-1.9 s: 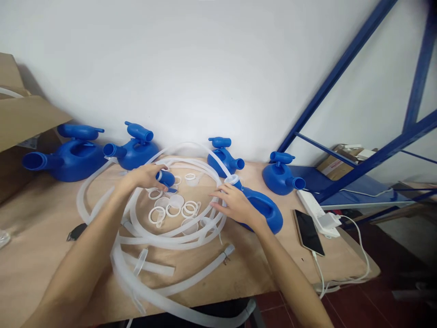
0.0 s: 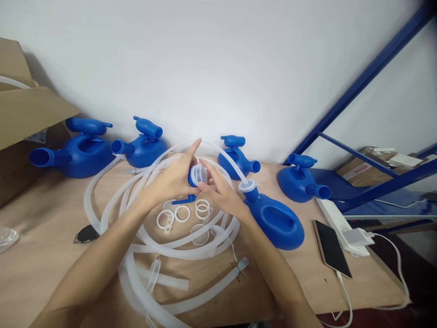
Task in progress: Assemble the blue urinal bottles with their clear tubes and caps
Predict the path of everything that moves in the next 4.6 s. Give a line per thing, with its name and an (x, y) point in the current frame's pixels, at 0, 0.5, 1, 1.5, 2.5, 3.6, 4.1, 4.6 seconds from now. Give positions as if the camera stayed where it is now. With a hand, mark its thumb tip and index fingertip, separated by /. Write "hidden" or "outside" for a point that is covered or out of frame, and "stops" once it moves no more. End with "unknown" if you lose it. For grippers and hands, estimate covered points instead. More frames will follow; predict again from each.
blue funnel cup with hook handle: (192, 178) (208, 173) (215, 179) (206, 178) (226, 186) (225, 187) (212, 173) (218, 178)
clear funnel cap with strap: (200, 174) (237, 169) (247, 174) (234, 176) (255, 184) (249, 181) (235, 163) (240, 169)
left hand: (199, 184)/(200, 141) (208, 192)/(207, 149) (214, 198)/(217, 161) (205, 194)/(208, 162) (218, 205)/(220, 168) (214, 200)/(222, 165) (214, 188)/(208, 158) (221, 189)/(215, 169)
right hand: (201, 179)/(201, 157) (230, 171)/(225, 154) (243, 175)/(230, 158) (245, 174)/(221, 152) (263, 166)/(226, 153) (267, 164)/(226, 148) (229, 170)/(224, 144) (236, 174)/(224, 153)

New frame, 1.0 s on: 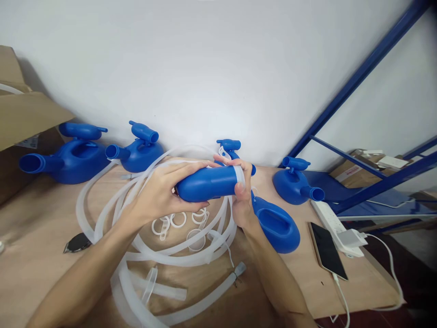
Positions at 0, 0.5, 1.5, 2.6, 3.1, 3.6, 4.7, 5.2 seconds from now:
blue funnel cup with hook handle: (207, 184) (199, 183) (212, 191) (212, 191) (201, 177) (205, 182) (192, 162) (191, 167)
clear funnel cap with strap: (240, 179) (228, 181) (247, 189) (242, 186) (228, 168) (233, 174) (213, 146) (219, 154)
left hand: (209, 203)/(212, 166) (200, 199)/(202, 167) (212, 209)/(214, 172) (209, 204)/(216, 170) (209, 193)/(203, 162) (215, 193)/(210, 173) (200, 171)/(191, 156) (203, 180)/(190, 152)
right hand: (236, 179)/(224, 163) (238, 179)/(216, 157) (255, 170)/(219, 158) (259, 168)/(220, 152) (223, 175)/(218, 149) (230, 178)/(218, 158) (223, 169)/(214, 166) (221, 178)/(218, 174)

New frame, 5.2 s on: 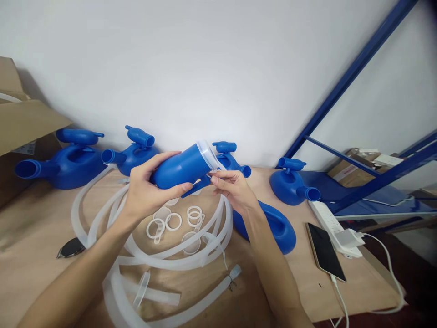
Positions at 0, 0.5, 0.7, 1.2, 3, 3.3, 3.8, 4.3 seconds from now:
blue funnel cup with hook handle: (181, 169) (186, 173) (186, 173) (183, 176) (141, 134) (172, 154) (142, 143) (145, 143)
long clear tube: (123, 302) (123, 302) (123, 302) (123, 302) hidden outside (164, 279) (182, 256)
clear funnel cap with strap: (208, 155) (214, 164) (213, 165) (213, 166) (150, 109) (178, 120) (117, 125) (122, 130)
left hand: (193, 181)/(181, 153) (195, 186)/(186, 158) (195, 184)/(186, 159) (192, 191)/(180, 158) (140, 131)/(141, 141) (157, 140)/(181, 154) (149, 138)/(156, 142) (159, 148)/(135, 128)
right hand: (211, 179)/(209, 175) (208, 189)/(210, 183) stops

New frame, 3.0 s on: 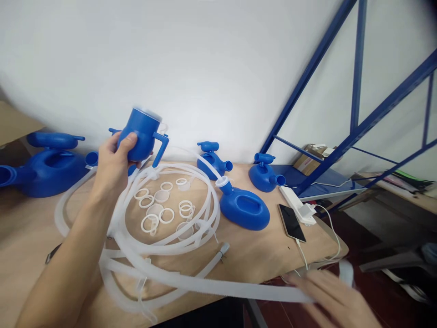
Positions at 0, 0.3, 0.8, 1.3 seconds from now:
blue funnel cup with hook handle: (139, 134) (168, 149) (138, 142) (141, 142)
long clear tube: hidden (175, 295) (171, 242) (181, 231)
clear funnel cap with strap: (147, 113) (172, 122) (116, 126) (120, 131)
left hand: (141, 131)/(138, 140) (157, 138)/(175, 150) (146, 137)/(149, 141) (154, 146)/(130, 130)

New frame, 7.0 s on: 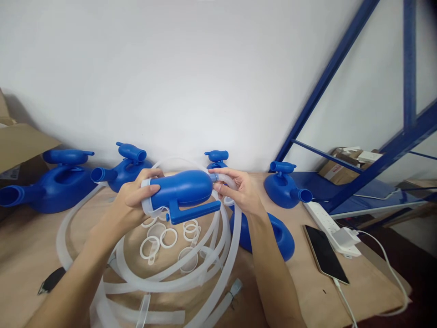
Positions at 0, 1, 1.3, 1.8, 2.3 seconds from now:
blue urinal bottle: (272, 234) (272, 234) (262, 238) (269, 245) hidden
blue funnel cup with hook handle: hidden (221, 207) (258, 199) (276, 217) (288, 216)
long clear tube: (217, 292) (220, 321) (212, 304) (210, 298) hidden
clear funnel cap with strap: hidden (192, 203) (236, 190) (257, 215) (273, 218)
right hand: (211, 185)/(206, 172) (265, 227)/(256, 205) (268, 227)/(268, 211) (275, 229)/(282, 207) unknown

